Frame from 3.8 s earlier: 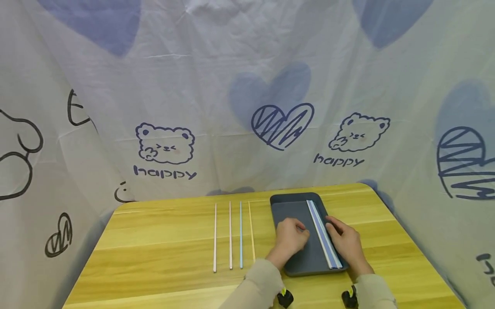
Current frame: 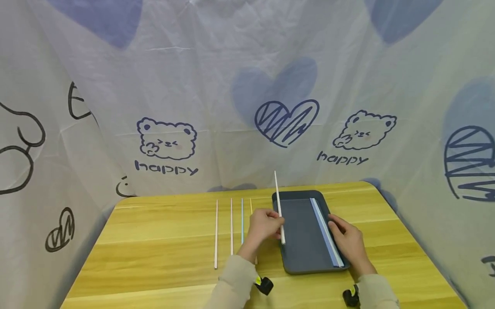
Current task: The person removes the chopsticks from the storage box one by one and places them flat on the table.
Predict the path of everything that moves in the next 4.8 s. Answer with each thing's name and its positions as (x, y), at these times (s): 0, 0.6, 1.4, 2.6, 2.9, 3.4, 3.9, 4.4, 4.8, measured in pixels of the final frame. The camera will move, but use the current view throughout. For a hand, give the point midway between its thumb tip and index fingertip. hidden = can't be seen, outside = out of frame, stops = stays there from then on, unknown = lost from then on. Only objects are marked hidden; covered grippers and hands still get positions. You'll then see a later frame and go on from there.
pale pink chopstick: (279, 207) (249, 210) (212, 223) (205, 234) stops
left hand: (279, 217) (249, 220) (214, 230) (204, 242) (204, 243) (216, 227) (242, 220) (270, 219) (286, 221)

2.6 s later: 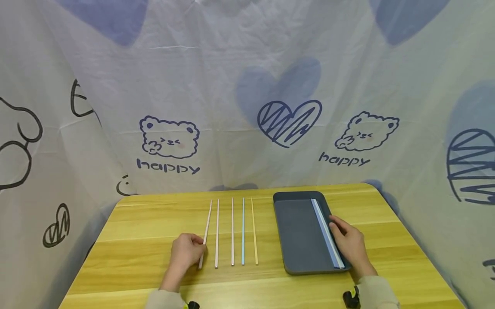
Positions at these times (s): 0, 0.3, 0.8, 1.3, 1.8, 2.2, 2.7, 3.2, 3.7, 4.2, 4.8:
left hand: (205, 241) (205, 242) (217, 227) (243, 220) (271, 219) (287, 221) (303, 226) (311, 233) (318, 241) stops

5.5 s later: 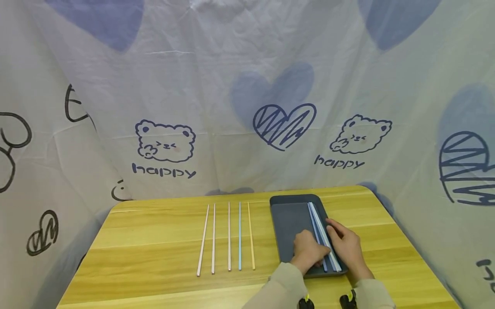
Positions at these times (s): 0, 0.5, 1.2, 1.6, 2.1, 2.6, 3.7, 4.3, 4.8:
periwinkle blue chopstick: (317, 237) (310, 232) (295, 217) (280, 213) (262, 212) (243, 214) (193, 232) (191, 237) (192, 239)
left hand: (318, 246) (310, 242) (294, 226) (281, 222) (262, 221) (242, 221) (193, 237) (189, 243) (191, 246)

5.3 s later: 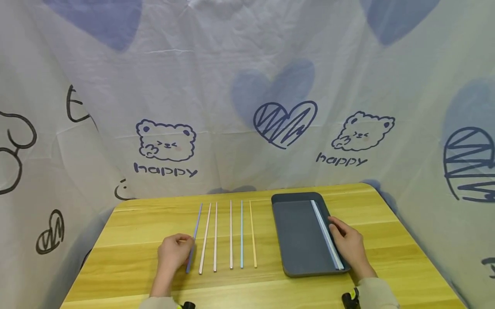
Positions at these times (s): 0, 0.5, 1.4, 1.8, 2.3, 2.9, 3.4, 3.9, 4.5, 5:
left hand: (194, 234) (217, 224) (262, 218) (284, 223) (302, 225) (311, 229) (315, 234) (320, 239) (321, 241) (321, 244)

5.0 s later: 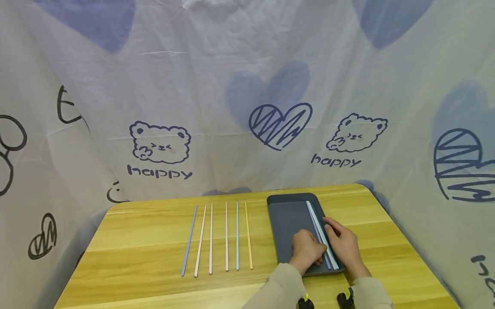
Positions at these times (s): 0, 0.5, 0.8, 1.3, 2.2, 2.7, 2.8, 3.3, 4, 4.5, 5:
periwinkle blue chopstick: (318, 235) (317, 235) (317, 236) (315, 234) (306, 226) (292, 217) (285, 215) (264, 211) (235, 213) (215, 218) (198, 227)
left hand: (315, 245) (317, 245) (317, 244) (317, 243) (305, 228) (291, 219) (285, 219) (265, 215) (236, 217) (216, 219) (199, 226)

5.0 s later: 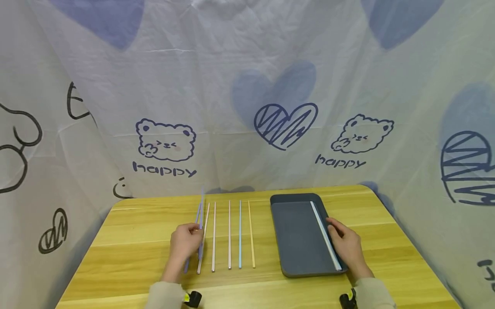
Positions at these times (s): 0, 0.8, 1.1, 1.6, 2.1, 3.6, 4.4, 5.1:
periwinkle blue chopstick: (202, 225) (185, 234) (184, 237) stops
left hand: (202, 225) (186, 235) (185, 237) (183, 238) (186, 229) (254, 223) (278, 227) (293, 229)

